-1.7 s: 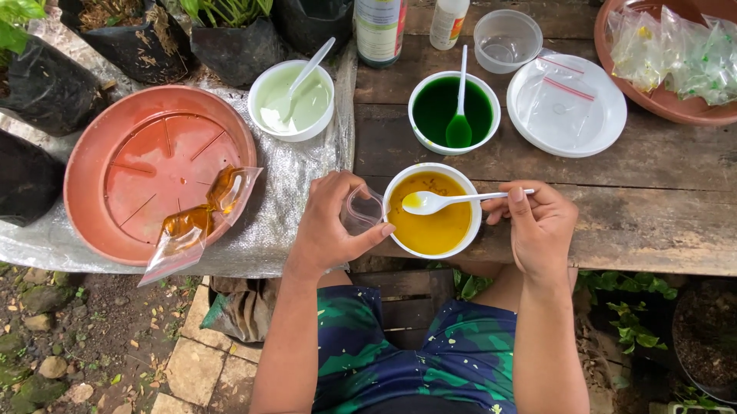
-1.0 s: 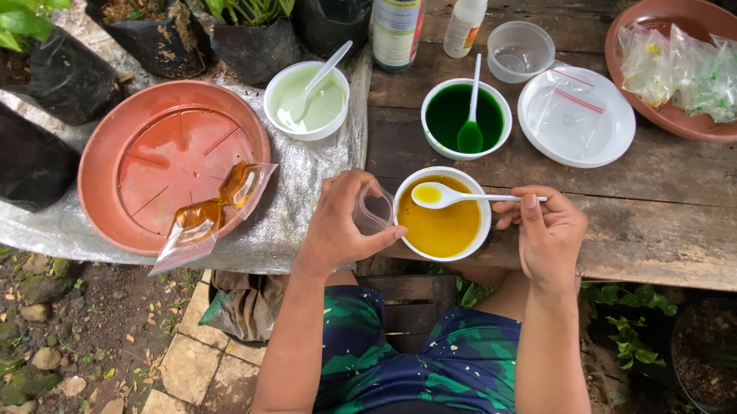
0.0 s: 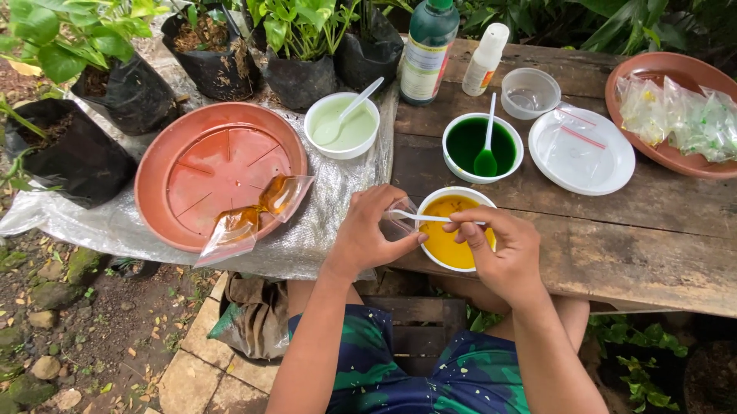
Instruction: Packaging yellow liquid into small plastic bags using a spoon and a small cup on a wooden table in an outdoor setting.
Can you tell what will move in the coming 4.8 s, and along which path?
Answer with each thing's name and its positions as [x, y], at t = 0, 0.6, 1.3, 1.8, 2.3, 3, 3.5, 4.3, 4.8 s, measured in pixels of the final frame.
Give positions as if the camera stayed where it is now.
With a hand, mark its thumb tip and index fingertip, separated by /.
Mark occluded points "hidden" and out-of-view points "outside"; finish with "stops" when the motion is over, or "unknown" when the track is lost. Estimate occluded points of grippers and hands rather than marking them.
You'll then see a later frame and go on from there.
white plastic spoon: [432, 219] [482, 219] [483, 215] [482, 212] [477, 209] [500, 215] [484, 218] stops
right hand: [466, 220]/[456, 215] [548, 203]/[534, 206] [541, 205]/[525, 203] [543, 205]/[526, 205] [545, 204]/[527, 202] [575, 208]/[553, 208] [545, 213]/[529, 210] stops

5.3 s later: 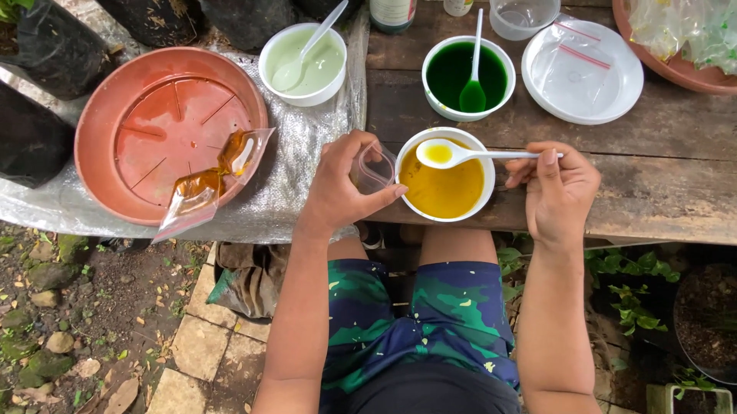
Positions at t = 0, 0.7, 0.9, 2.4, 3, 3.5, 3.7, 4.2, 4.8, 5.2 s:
white plastic spoon: [477, 154] [413, 172] [437, 156] [472, 154] [470, 153] [473, 155] [461, 156] [411, 169] [471, 166] [468, 159]
right hand: [552, 150]/[533, 146] [453, 174]/[442, 169] [511, 154]/[490, 146] [532, 151]/[517, 146] [536, 151]/[519, 147] [548, 154]/[529, 147] [541, 153]/[521, 146] [458, 167]/[444, 160] [543, 156]/[524, 154] [532, 155]/[517, 149]

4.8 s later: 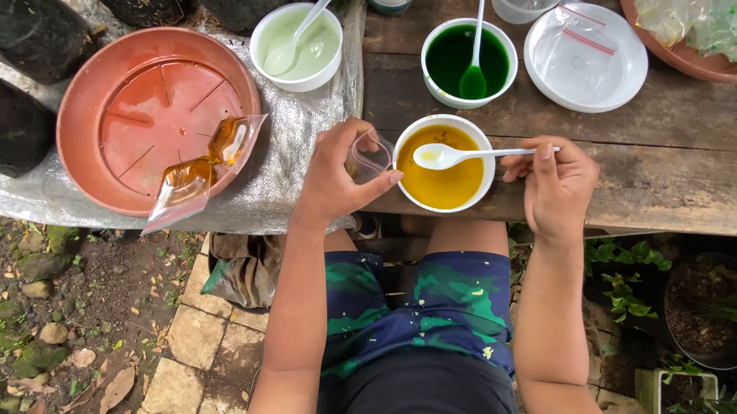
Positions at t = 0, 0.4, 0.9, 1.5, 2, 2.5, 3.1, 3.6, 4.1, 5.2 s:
white plastic spoon: [472, 154] [469, 146] [469, 144] [471, 142] [467, 149] [470, 160] [470, 154] [470, 146] [466, 137] [474, 143]
small clear zip bag with red seal: [370, 158] [370, 156] [370, 155] [370, 155] [366, 160] [354, 160] [355, 153] [363, 150] [369, 156] [299, 150]
left hand: [400, 176]/[376, 142] [402, 175]/[377, 144] [400, 173]/[378, 143] [400, 173]/[379, 142] [396, 181]/[373, 148] [383, 175]/[366, 151] [384, 170]/[368, 149] [396, 167]/[376, 142] [400, 179]/[380, 147] [310, 145]/[324, 116]
right hand: [546, 143]/[526, 142] [535, 142]/[520, 137] [532, 142]/[516, 136] [533, 141]/[517, 135] [531, 142]/[514, 136] [533, 150]/[517, 146] [534, 143]/[518, 140] [540, 137]/[521, 133] [547, 125]/[524, 123] [544, 133]/[521, 129]

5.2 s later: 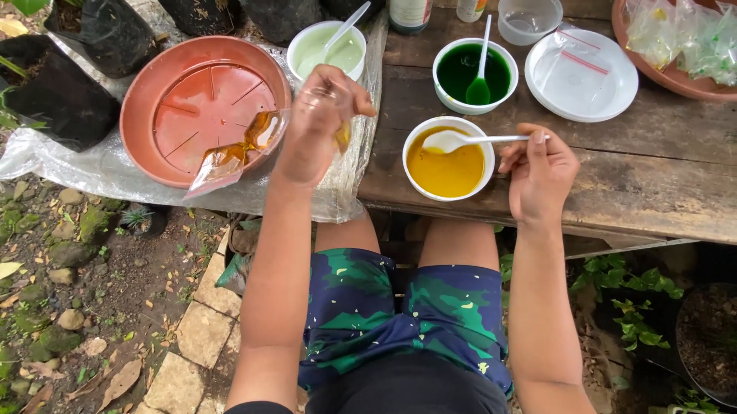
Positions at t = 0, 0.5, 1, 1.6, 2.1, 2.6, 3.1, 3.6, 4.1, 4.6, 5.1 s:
white plastic spoon: [474, 139] [471, 142] [468, 146] [464, 149] [463, 147] [463, 147] [463, 147] [463, 147] [463, 147] [460, 145] [458, 151]
small clear zip bag with red seal: [325, 117] [358, 119] [331, 148] [285, 200] [349, 80] [374, 85] [387, 86] [409, 102] [351, 75] [378, 130] [380, 136]
left hand: [334, 109]/[346, 95] [388, 121]/[377, 105] [319, 137]/[341, 112] [297, 146]/[365, 145] [407, 96]/[365, 58] [434, 81]/[380, 60] [440, 87]/[389, 73] [465, 115]/[392, 76] [412, 85]/[353, 34] [405, 140]/[383, 112] [401, 155]/[390, 125]
right hand: [536, 131]/[516, 128] [530, 131]/[509, 131] [520, 132]/[503, 132] [518, 131]/[503, 131] [465, 185]/[491, 170] [400, 165]/[403, 174] [398, 167]/[406, 180] [409, 177]/[414, 196] [493, 159]/[526, 146] [500, 125]/[505, 119] [503, 136]/[500, 130]

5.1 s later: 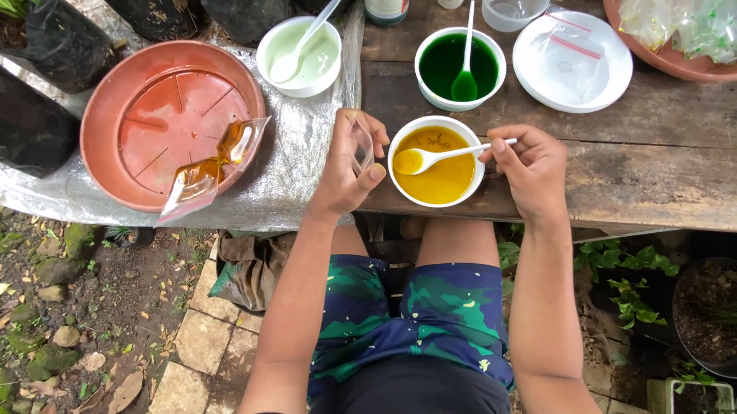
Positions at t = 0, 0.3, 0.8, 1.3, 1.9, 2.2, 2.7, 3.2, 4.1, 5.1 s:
white plastic spoon: [447, 154] [447, 154] [449, 152] [453, 148] [462, 138] [477, 113] [426, 128] [422, 132] [456, 154] [454, 146]
right hand: [493, 136]/[490, 128] [494, 137]/[487, 132] [504, 134]/[495, 134] [509, 132]/[501, 134] [525, 125]/[515, 126] [552, 106]/[540, 107] [497, 113]/[487, 112] [493, 125]/[482, 117] [513, 135]/[503, 138] [510, 134]/[499, 135]

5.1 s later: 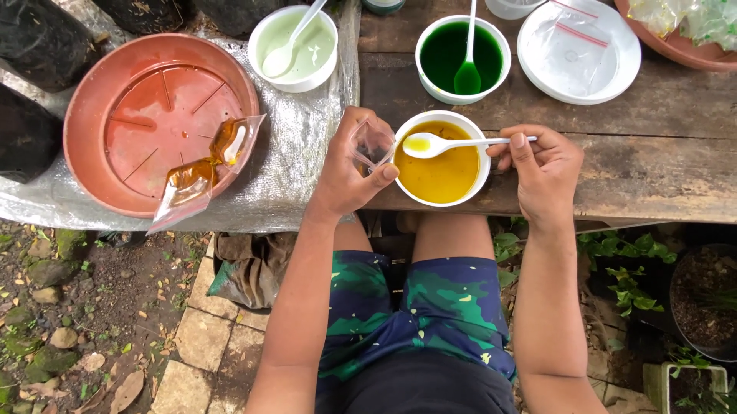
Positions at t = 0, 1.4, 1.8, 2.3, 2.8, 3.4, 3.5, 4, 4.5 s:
white plastic spoon: [458, 143] [474, 127] [446, 121] [420, 145] [476, 138] [467, 148] stops
right hand: [517, 129]/[504, 130] [545, 125]/[531, 122] [519, 115]/[503, 109] [473, 146]/[461, 141] [553, 116]/[534, 123] [515, 135]/[508, 134] [514, 138]/[506, 134] [517, 138]/[507, 133] [522, 135]/[510, 133]

